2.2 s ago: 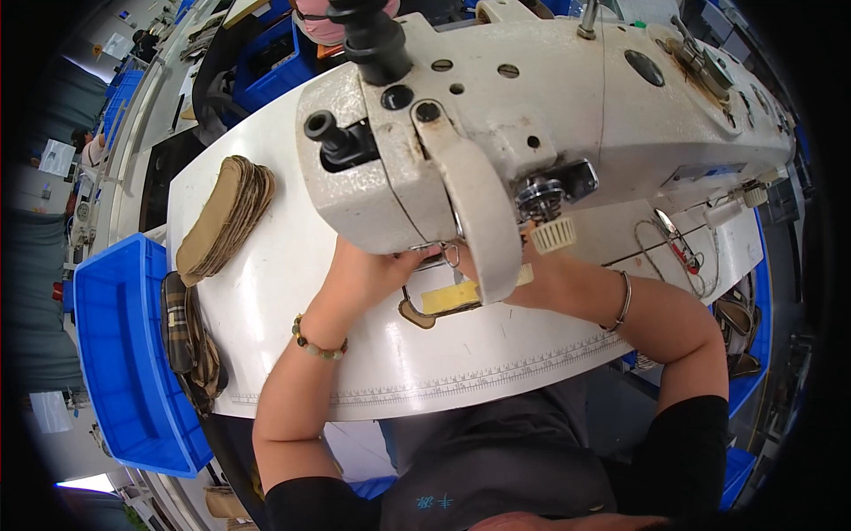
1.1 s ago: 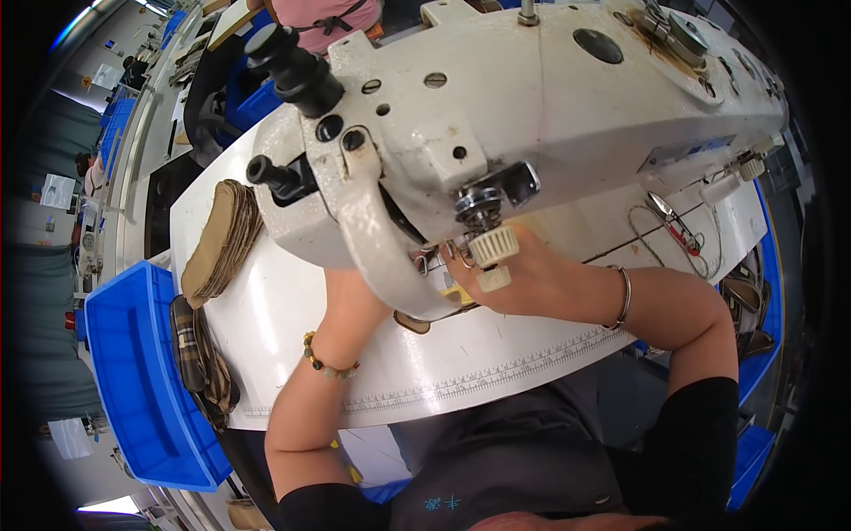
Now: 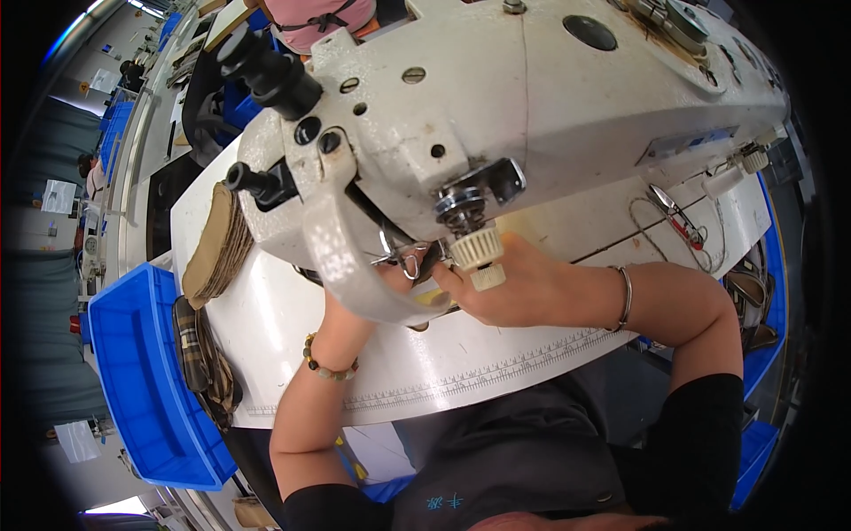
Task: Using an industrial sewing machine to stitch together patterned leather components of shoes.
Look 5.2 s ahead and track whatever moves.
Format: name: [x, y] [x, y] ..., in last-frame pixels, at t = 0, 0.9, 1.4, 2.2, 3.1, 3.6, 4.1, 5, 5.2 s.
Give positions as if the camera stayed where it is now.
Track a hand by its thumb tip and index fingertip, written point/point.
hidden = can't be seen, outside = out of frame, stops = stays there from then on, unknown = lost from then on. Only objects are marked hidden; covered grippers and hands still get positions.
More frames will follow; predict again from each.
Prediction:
plaid pouch with grey lining: [420, 265] [310, 289] [306, 291] [312, 294] [315, 298] [300, 290] [308, 312] [317, 313] [317, 314]
left hand: [414, 253]/[403, 230] [405, 248]/[395, 228] [425, 291]/[427, 264] [412, 287]/[426, 255] [410, 281]/[413, 271] [407, 293]/[404, 253] [407, 280]/[406, 255] [403, 282]/[419, 261] [406, 284]/[425, 260]
right hand: [460, 289]/[447, 276] [466, 297]/[469, 291] [472, 295]/[463, 288] [469, 291]/[465, 282] [458, 271]/[466, 259] [451, 292]/[448, 281] [445, 288]/[439, 282] [462, 303]/[445, 289] [463, 306]/[453, 295]

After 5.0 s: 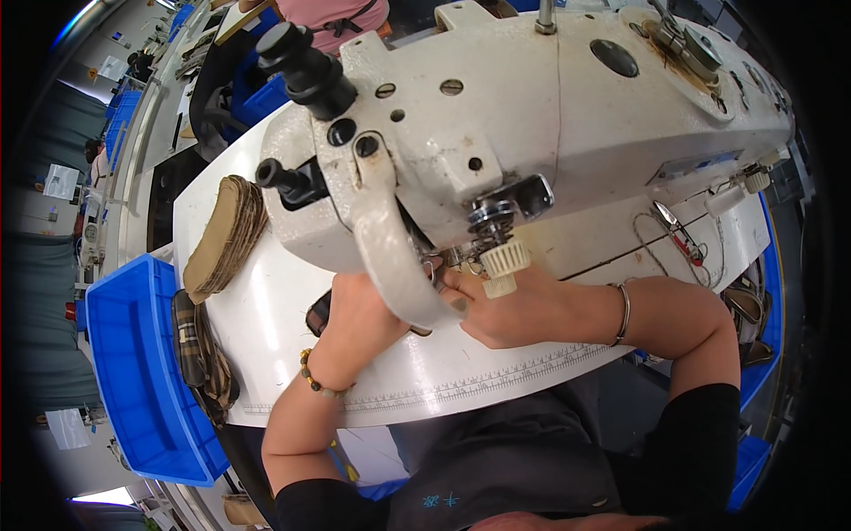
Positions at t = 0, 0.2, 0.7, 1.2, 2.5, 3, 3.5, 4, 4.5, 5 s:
plaid pouch with grey lining: [320, 313] [320, 315] [319, 307] [427, 291] [400, 353] [406, 354] [423, 349] [419, 342] [428, 346] [438, 349]
left hand: [407, 287]/[424, 266] [411, 289]/[431, 266] [421, 290]/[428, 269] [414, 291]/[420, 272] [412, 285]/[411, 268] [422, 286]/[422, 271] [427, 295]/[425, 274] [396, 294]/[372, 313] [423, 299]/[437, 280] [422, 314]/[440, 297]
right hand: [465, 310]/[449, 295] [466, 312]/[456, 301] [467, 303]/[457, 294] [465, 301]/[463, 296] [461, 304]/[453, 298] [464, 306]/[471, 304] [468, 296]/[470, 291] [471, 300]/[462, 287] [483, 359]/[481, 335] [472, 353]/[468, 327]

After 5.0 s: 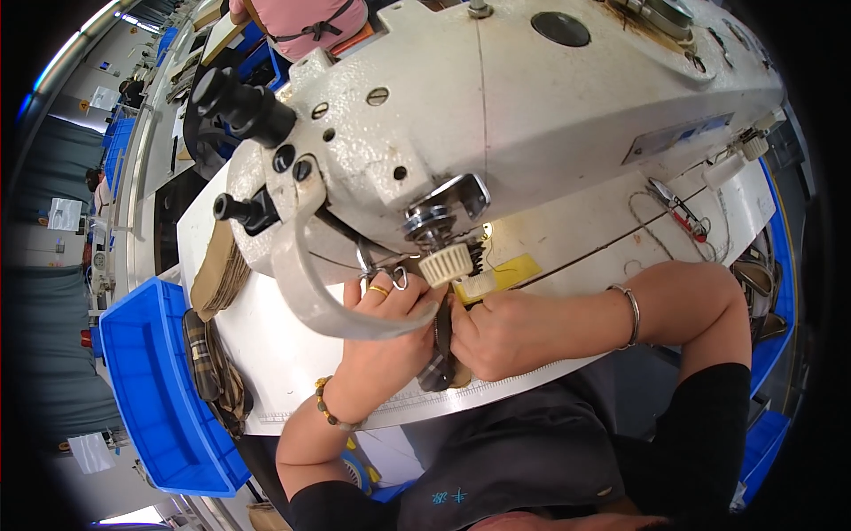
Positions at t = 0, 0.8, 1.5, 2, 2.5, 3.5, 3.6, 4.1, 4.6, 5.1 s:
plaid pouch with grey lining: [440, 348] [449, 335] [442, 318] [423, 287] [410, 277] [424, 278] [425, 267] [423, 268] [422, 283] [427, 286]
left hand: [421, 314]/[437, 296] [424, 316]/[440, 296] [422, 301]/[432, 287] [418, 311]/[410, 279] [421, 330]/[434, 304] [438, 319]/[448, 303] [438, 307]/[445, 292] [419, 276]/[415, 262] [417, 285]/[428, 266] [419, 285]/[429, 272]
right hand: [475, 350]/[469, 324] [477, 348]/[477, 329] [475, 329]/[468, 309] [474, 318]/[480, 308] [476, 323]/[480, 313] [475, 340]/[473, 327] [477, 326]/[478, 316] [470, 297]/[473, 294] [468, 308]/[475, 307] [470, 306]/[476, 305]

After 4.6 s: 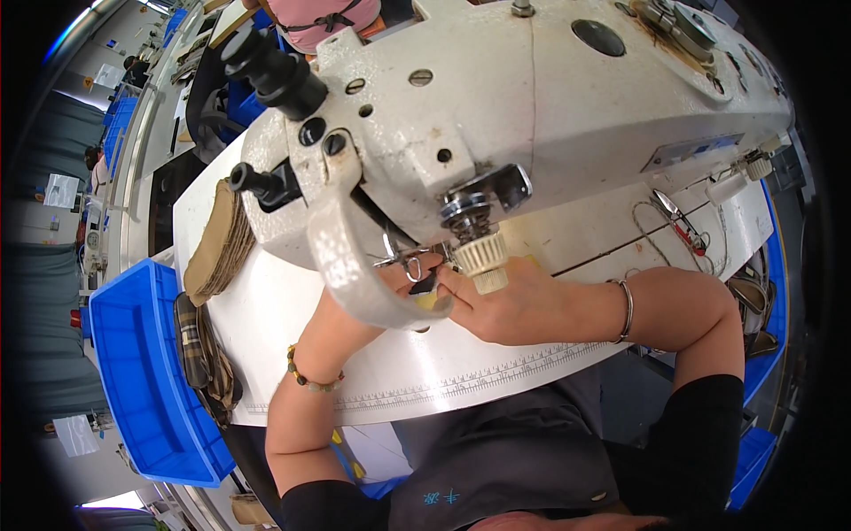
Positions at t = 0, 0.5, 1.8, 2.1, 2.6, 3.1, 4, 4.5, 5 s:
plaid pouch with grey lining: [423, 279] [427, 282] [431, 265] [433, 261] [432, 266] [438, 264] [430, 269] stops
left hand: [417, 280]/[430, 262] [420, 280]/[431, 268] [407, 286]/[415, 261] [404, 274]/[401, 264] [415, 284]/[426, 265] [420, 281]/[427, 259] [417, 281]/[428, 261] [405, 277]/[416, 261] [399, 279]/[423, 260]
right hand: [468, 307]/[475, 306] [469, 304]/[476, 304] [474, 269]/[483, 267] [474, 273]/[480, 268] [479, 292]/[488, 287] [475, 276]/[482, 269] [463, 294]/[466, 288] [462, 298]/[465, 288] [466, 288]/[477, 277]

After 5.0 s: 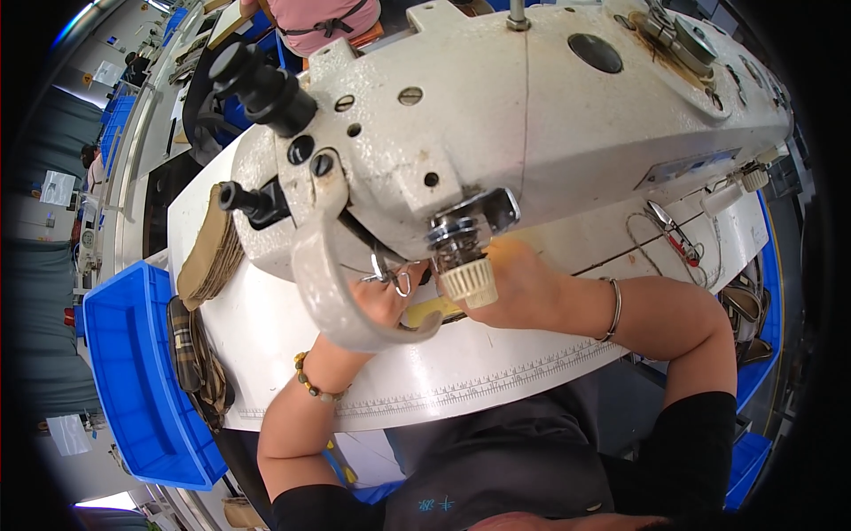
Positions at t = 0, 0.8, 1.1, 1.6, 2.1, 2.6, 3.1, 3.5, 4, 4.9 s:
plaid pouch with grey lining: [424, 275] [318, 292] [311, 294] [305, 295] [305, 285] [307, 283] [297, 300] [342, 409] [433, 418] [773, 335]
left hand: [392, 287]/[416, 268] [391, 295]/[404, 284] [383, 290]/[395, 283] [390, 288]/[394, 273] [400, 269]/[407, 260] [403, 266]/[406, 259] [372, 257]/[379, 246] [303, 329]/[319, 321] [395, 372]/[415, 359] [393, 348]/[392, 346]
right hand: [459, 297]/[470, 286] [471, 301]/[475, 292] [468, 296]/[452, 272] [465, 289]/[447, 261] [470, 288]/[477, 284] [481, 292]/[488, 289] [470, 277]/[455, 264] [465, 281]/[447, 268] [462, 392]/[460, 392] [599, 325]/[604, 322]

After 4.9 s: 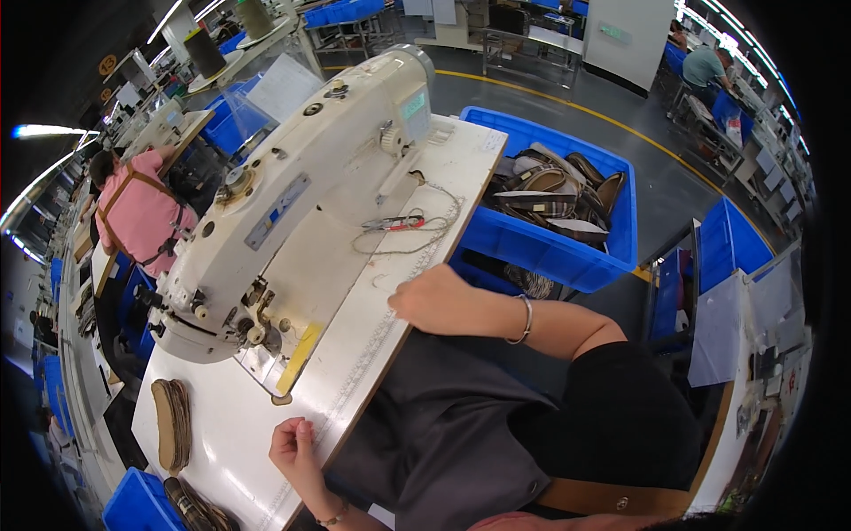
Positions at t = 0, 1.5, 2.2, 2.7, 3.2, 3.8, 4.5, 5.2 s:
tan oval panel: [164, 425] [289, 413] [280, 408] stops
plaid zippered piece with gold label: [186, 504] [186, 504] [177, 495] [192, 497] [166, 492] [282, 431] [341, 450] [371, 446]
left hand: [300, 420]/[301, 421] [320, 409]/[301, 402] [193, 490]/[180, 490] [198, 505]/[185, 520] [164, 497]/[170, 496] [304, 443]/[295, 423] [362, 451]/[342, 429] [298, 432]/[326, 447]
right hand: [405, 312]/[409, 308] [330, 393]/[313, 381] [326, 372]/[304, 358] [325, 370]/[302, 356] [323, 371]/[301, 357] [314, 401]/[310, 401] [360, 411]/[334, 399] [383, 453]/[370, 450]

